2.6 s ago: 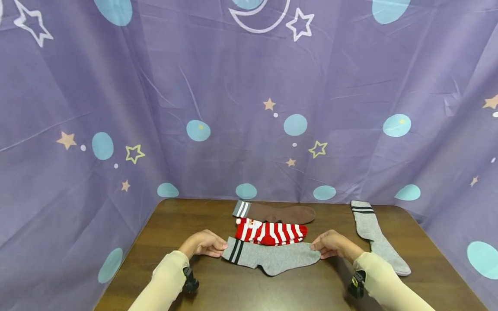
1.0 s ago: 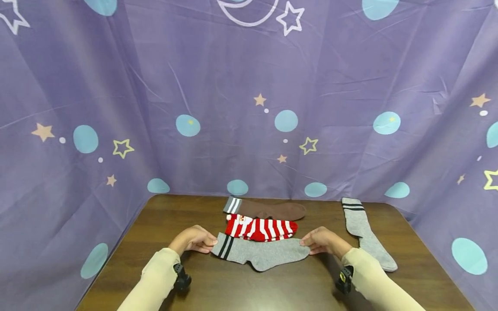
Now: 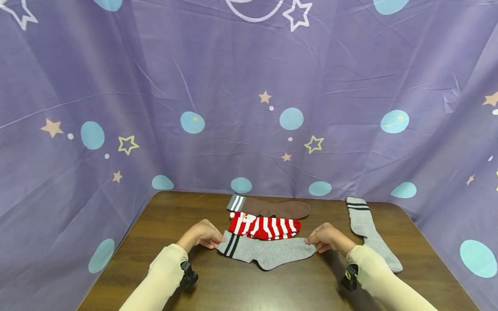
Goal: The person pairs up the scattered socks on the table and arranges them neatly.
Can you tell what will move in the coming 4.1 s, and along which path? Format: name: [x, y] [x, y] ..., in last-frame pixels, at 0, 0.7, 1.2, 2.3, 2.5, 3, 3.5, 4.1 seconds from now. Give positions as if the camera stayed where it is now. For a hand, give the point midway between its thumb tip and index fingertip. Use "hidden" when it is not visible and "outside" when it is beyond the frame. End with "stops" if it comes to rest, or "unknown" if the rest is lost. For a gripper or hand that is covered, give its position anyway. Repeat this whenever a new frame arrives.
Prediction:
gray sock with black stripes: [267, 252] [267, 250] [269, 248] [282, 241] stops
left hand: [219, 242] [219, 242] [217, 239] [282, 204] [295, 204] [320, 214] [338, 223] [346, 229]
right hand: [302, 244] [302, 243] [301, 243] [329, 202] [338, 194] [356, 190] [369, 205] [375, 222]

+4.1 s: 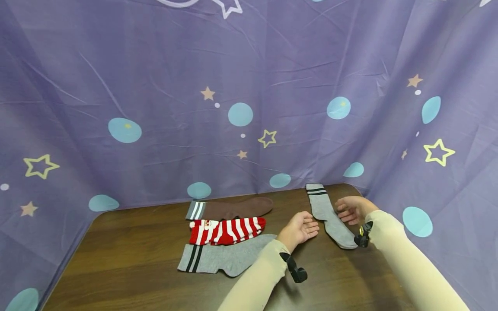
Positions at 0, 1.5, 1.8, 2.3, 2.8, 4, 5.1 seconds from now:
gray sock with black stripes: [330, 218] [318, 224] [316, 226] [314, 225] [315, 229] [312, 227] [300, 210]
left hand: [308, 220] [303, 221] [301, 218] [300, 216] [302, 215] [290, 203] [273, 196]
right hand: [332, 207] [310, 220] [307, 222] [309, 228] [314, 236] [320, 243] [318, 223]

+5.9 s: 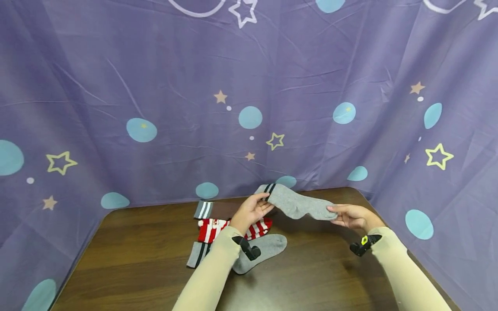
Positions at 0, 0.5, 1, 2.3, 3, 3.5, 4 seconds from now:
gray sock with black stripes: [296, 205] [294, 205] [290, 205] [266, 207] [256, 207] [250, 208] [242, 209]
left hand: [263, 195] [255, 200] [247, 200] [223, 199] [210, 203] [205, 202] [195, 205]
right hand: [323, 208] [322, 201] [318, 197] [299, 196] [291, 196] [287, 196] [280, 200]

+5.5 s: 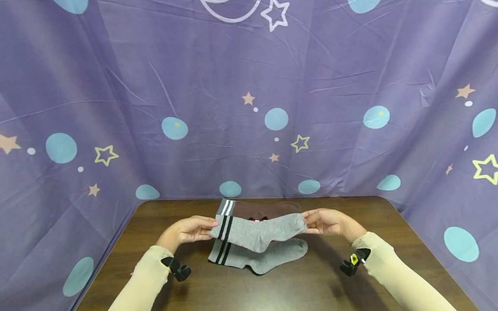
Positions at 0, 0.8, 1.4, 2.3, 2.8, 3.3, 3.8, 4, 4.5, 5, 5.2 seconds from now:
gray sock with black stripes: [259, 233] [257, 245] [258, 251] stops
left hand: [212, 224] [209, 234] [211, 238] [212, 242] stops
right hand: [295, 221] [292, 230] [292, 234] [290, 238] [288, 238] [288, 237] [288, 237] [289, 237] [290, 239] stops

